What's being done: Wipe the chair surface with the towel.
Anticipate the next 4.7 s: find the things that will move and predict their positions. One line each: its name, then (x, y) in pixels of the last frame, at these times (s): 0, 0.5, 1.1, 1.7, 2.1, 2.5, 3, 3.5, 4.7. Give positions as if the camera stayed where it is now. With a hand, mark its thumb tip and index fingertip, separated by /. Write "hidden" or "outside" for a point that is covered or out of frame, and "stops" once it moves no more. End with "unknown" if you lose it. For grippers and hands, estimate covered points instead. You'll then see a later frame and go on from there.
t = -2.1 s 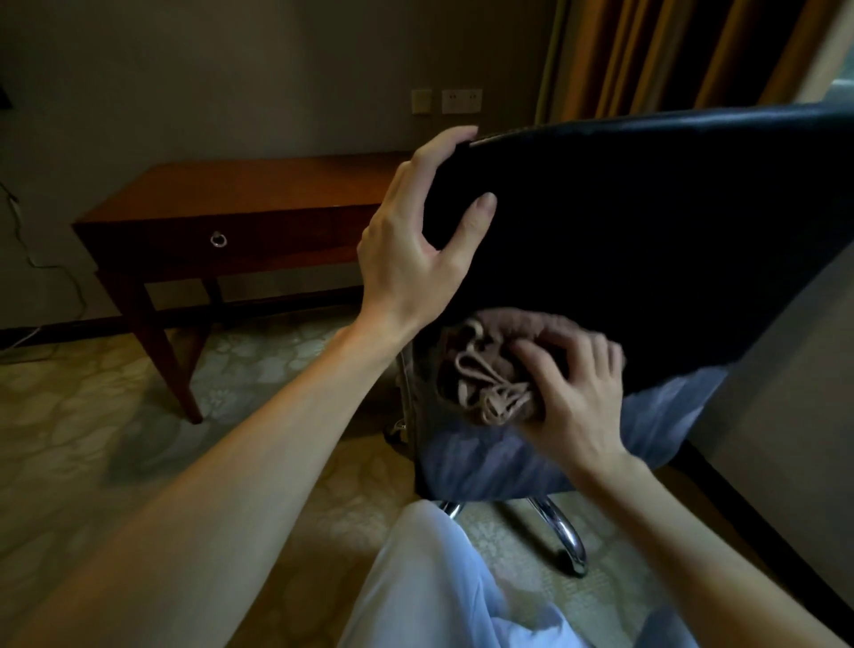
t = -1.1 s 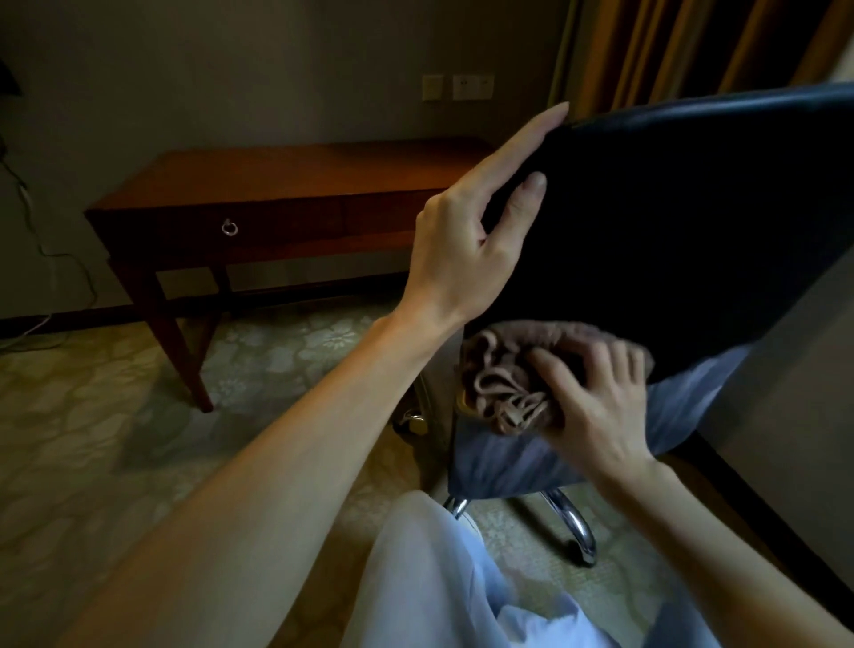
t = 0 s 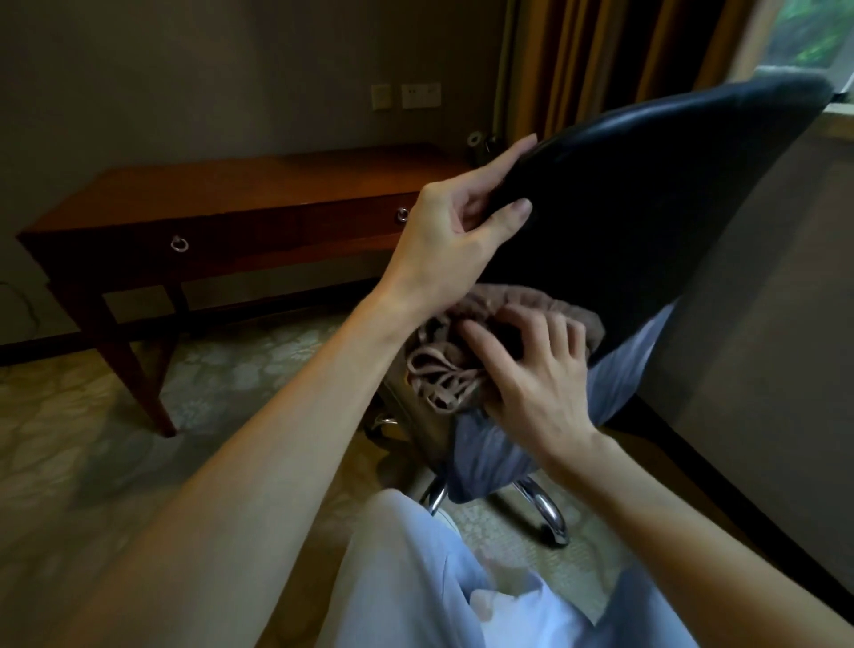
brown towel: (487, 342) (482, 410) (451, 373) (424, 417) (457, 311) (477, 408) (486, 335) (494, 400) (542, 422)
black swivel office chair: (594, 281) (589, 292) (545, 281) (483, 265) (509, 266) (501, 261) (507, 256) (491, 270) (494, 271)
left hand: (515, 208)/(513, 145) (510, 212)/(495, 169) (437, 242)/(439, 242) (367, 257)/(380, 287) (363, 274)/(368, 304) (354, 278)/(358, 282) (368, 314)/(346, 307) (362, 306)/(328, 301) (404, 312)/(345, 322)
right hand: (479, 356)/(474, 308) (468, 425)/(454, 389) (442, 380)/(427, 354) (398, 441)/(402, 399) (459, 320)/(449, 291) (463, 420)/(447, 403) (484, 345)/(475, 314) (479, 409)/(472, 386) (522, 437)/(522, 408)

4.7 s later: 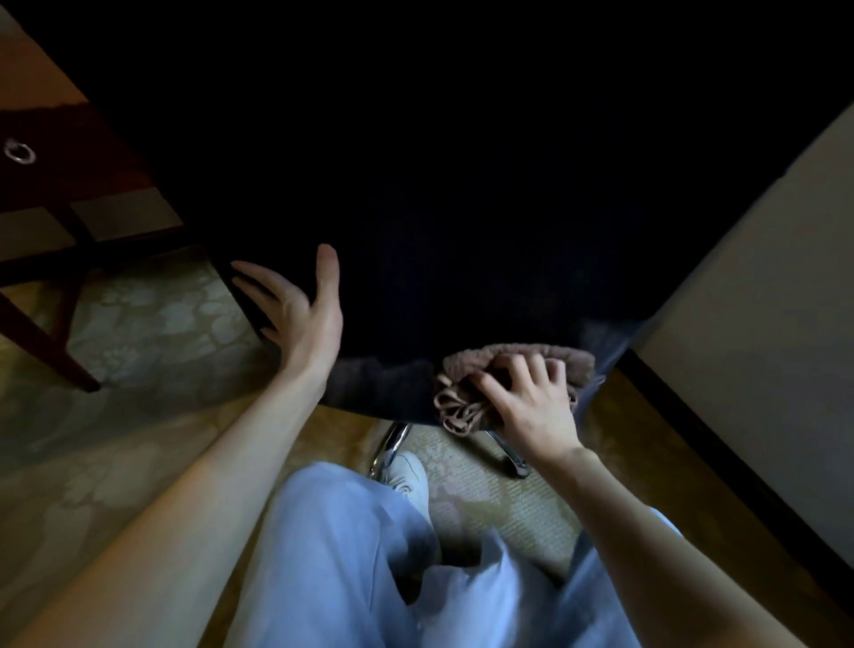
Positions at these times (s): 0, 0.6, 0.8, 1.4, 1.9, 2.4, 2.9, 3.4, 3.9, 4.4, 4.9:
brown towel: (507, 381) (599, 264) (598, 314) (582, 369) (583, 343) (573, 416) (573, 353) (541, 420) (535, 364) (542, 404) (515, 318)
black swivel office chair: (447, 187) (453, 164) (458, 169) (474, 177) (458, 174) (445, 175) (446, 191) (452, 199) (440, 204) (450, 208) (443, 204)
left hand: (319, 250)/(241, 264) (389, 248)/(297, 254) (392, 243)/(302, 258) (400, 244)/(307, 257) (352, 230)/(281, 233) (366, 237)/(288, 241) (383, 240)/(295, 244) (386, 238)/(292, 248) (400, 245)/(296, 247) (445, 290)/(335, 270) (297, 259)/(207, 245)
right hand: (483, 398)/(483, 365) (608, 268)/(615, 222) (595, 327)/(597, 283) (573, 382)/(588, 343) (577, 357)/(605, 324) (566, 437)/(568, 393) (564, 365)/(588, 337) (535, 442)/(547, 403) (527, 376)/(531, 346) (530, 415)/(536, 380) (510, 326)/(515, 300)

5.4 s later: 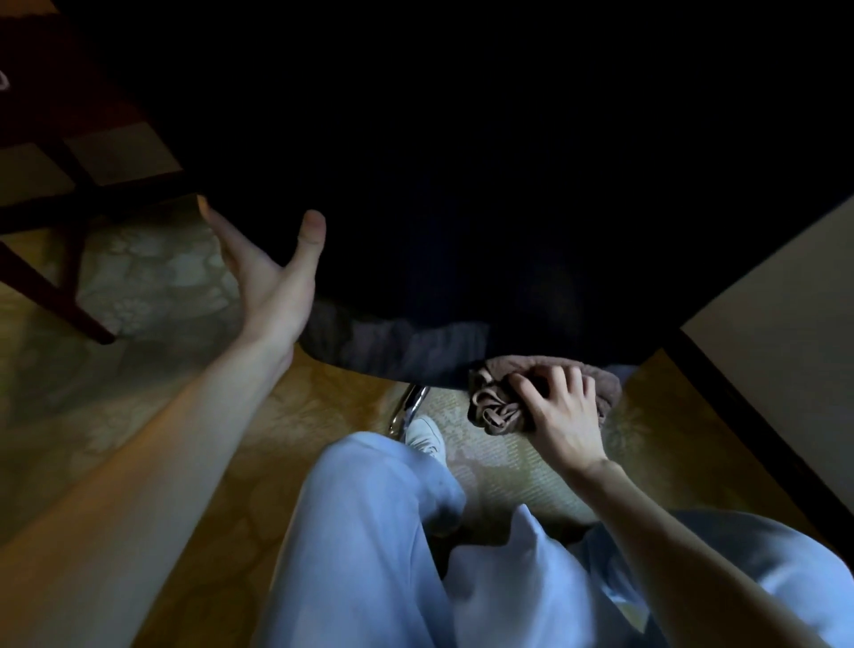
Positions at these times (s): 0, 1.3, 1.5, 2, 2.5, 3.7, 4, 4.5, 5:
brown towel: (534, 390) (497, 339) (479, 261) (474, 384) (456, 294) (412, 328) (439, 387) (389, 330) (400, 389)
black swivel office chair: (467, 154) (475, 137) (483, 126) (458, 166) (481, 145) (482, 175) (466, 171) (503, 159) (457, 147)
left hand: (317, 215)/(205, 200) (355, 240)/(244, 229) (353, 248)/(253, 234) (339, 251)/(273, 244) (316, 260)/(283, 257) (283, 284)/(315, 271) (282, 289)/(314, 281) (260, 273)/(325, 285) (284, 284)/(318, 281)
right hand: (530, 416)/(521, 372) (486, 354)/(498, 313) (480, 284)/(493, 234) (479, 401)/(460, 366) (463, 310)/(479, 266) (403, 321)/(401, 301) (431, 392)/(411, 374) (383, 332)/(388, 294) (387, 398)/(370, 371)

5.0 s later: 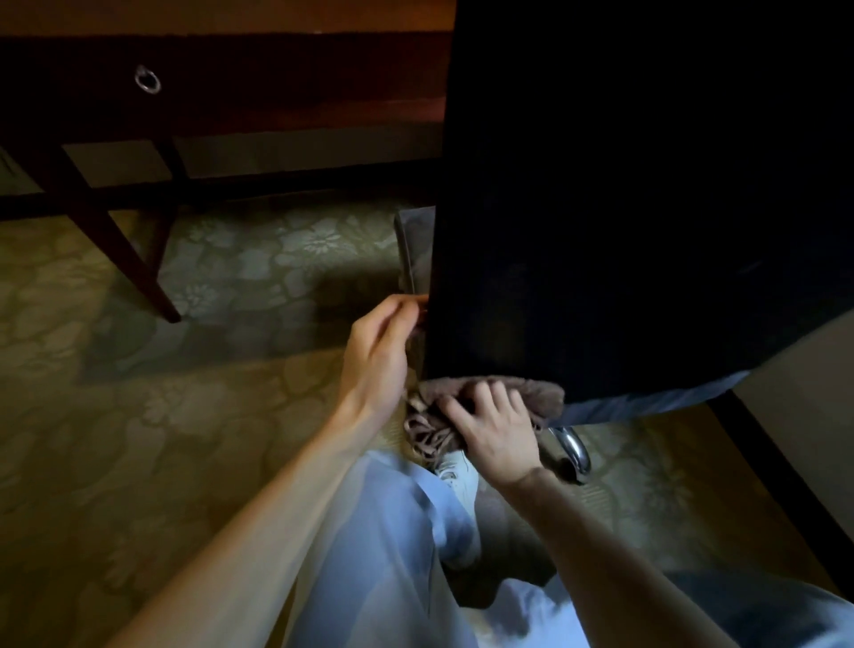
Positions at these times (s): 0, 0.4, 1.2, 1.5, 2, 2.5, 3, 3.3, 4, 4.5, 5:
brown towel: (474, 412) (486, 426) (493, 457) (531, 420) (497, 399) (467, 436) (495, 397) (469, 435) (570, 400) (516, 432) (572, 429)
black swivel office chair: (600, 200) (633, 204) (677, 234) (728, 219) (606, 236) (543, 230) (555, 262) (538, 267) (601, 247) (547, 255) (559, 248)
left hand: (409, 299)/(443, 302) (412, 303)/(454, 314) (442, 282)/(505, 335) (511, 310)/(508, 332) (457, 290)/(450, 326) (416, 271)/(416, 308) (427, 334)/(433, 359) (423, 331)/(431, 354) (447, 345)/(440, 350) (409, 321)/(408, 330) (422, 326)/(376, 323)
right hand: (457, 418)/(450, 390) (483, 435)/(477, 398) (484, 476)/(469, 440) (525, 431)/(524, 390) (486, 406)/(470, 384) (471, 464)/(448, 435) (486, 407)/(474, 383) (467, 454)/(436, 426) (558, 405)/(573, 371) (515, 451)/(492, 417) (566, 446)/(565, 409)

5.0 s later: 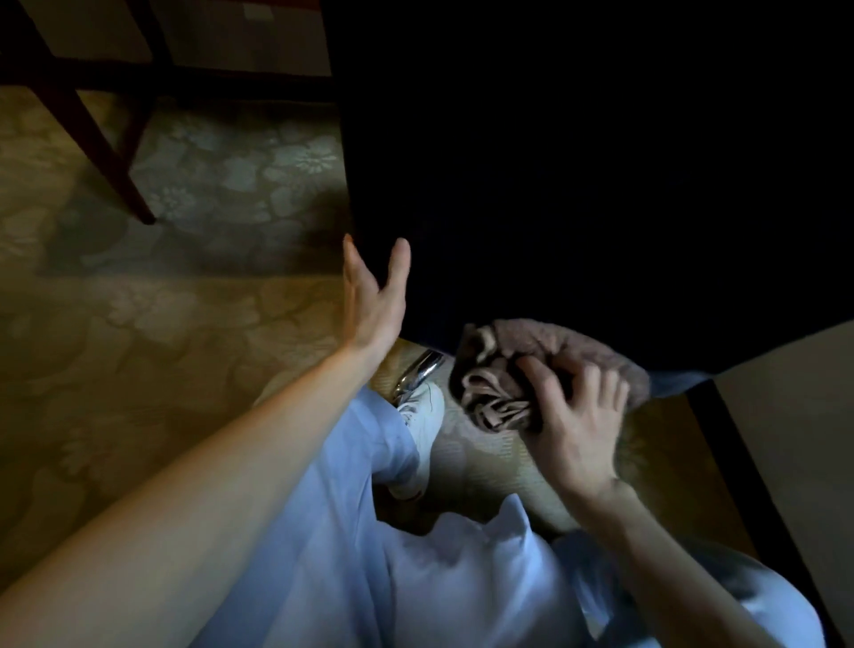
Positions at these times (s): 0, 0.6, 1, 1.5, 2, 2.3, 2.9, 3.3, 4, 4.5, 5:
brown towel: (536, 371) (523, 379) (523, 391) (499, 349) (490, 395) (556, 385) (610, 350) (560, 408) (650, 368) (597, 420) (612, 399)
black swivel office chair: (560, 174) (539, 185) (552, 179) (546, 178) (548, 170) (589, 156) (577, 162) (570, 174) (583, 169) (580, 177) (572, 181)
left hand: (395, 242)/(347, 236) (372, 248)/(342, 244) (374, 249)/(344, 248) (367, 268)/(356, 256) (349, 249)/(348, 253) (416, 281)/(382, 289) (408, 269)/(393, 265) (406, 263)/(377, 252) (398, 248)/(368, 244) (423, 235)/(374, 232) (438, 253)/(419, 273)
right hand: (528, 389)/(533, 350) (522, 400)/(508, 362) (525, 415)/(509, 377) (496, 367)/(477, 331) (503, 414)/(489, 377) (557, 404)/(562, 357) (582, 358)/(597, 330) (556, 425)/(538, 387) (626, 373)/(650, 349) (594, 445)/(592, 396) (595, 410)/(603, 381)

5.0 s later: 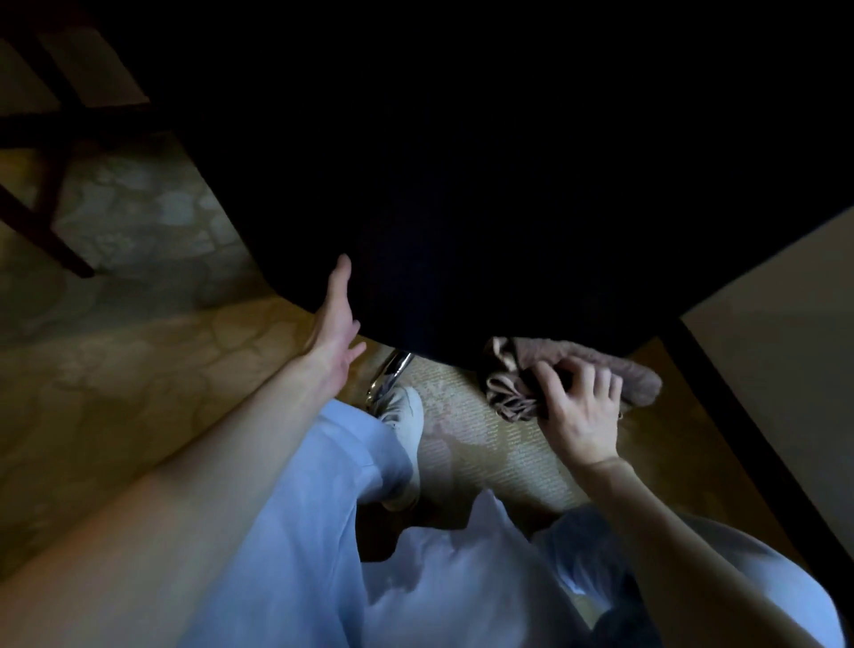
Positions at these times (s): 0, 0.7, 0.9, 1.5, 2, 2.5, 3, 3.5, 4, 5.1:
brown towel: (560, 374) (527, 402) (522, 352) (499, 412) (475, 315) (495, 354) (693, 357) (628, 333) (389, 372) (475, 304)
black swivel office chair: (474, 154) (488, 145) (477, 146) (458, 146) (462, 110) (473, 99) (498, 131) (478, 143) (526, 131) (596, 67)
left hand: (345, 255)/(342, 279) (355, 259)/(352, 280) (353, 262)/(354, 281) (347, 272)/(345, 295) (226, 233)/(199, 220) (258, 255)/(217, 180) (265, 269)/(260, 228) (305, 322)/(290, 266) (342, 343)/(368, 319) (237, 233)/(345, 266)
right hand: (547, 388)/(547, 357) (529, 422)/(539, 381) (505, 378)/(506, 335) (512, 441)/(500, 399) (463, 338)/(450, 287) (499, 395)/(528, 336) (651, 393)/(749, 382) (585, 364)/(623, 339) (363, 419)/(392, 369) (452, 393)/(509, 310)

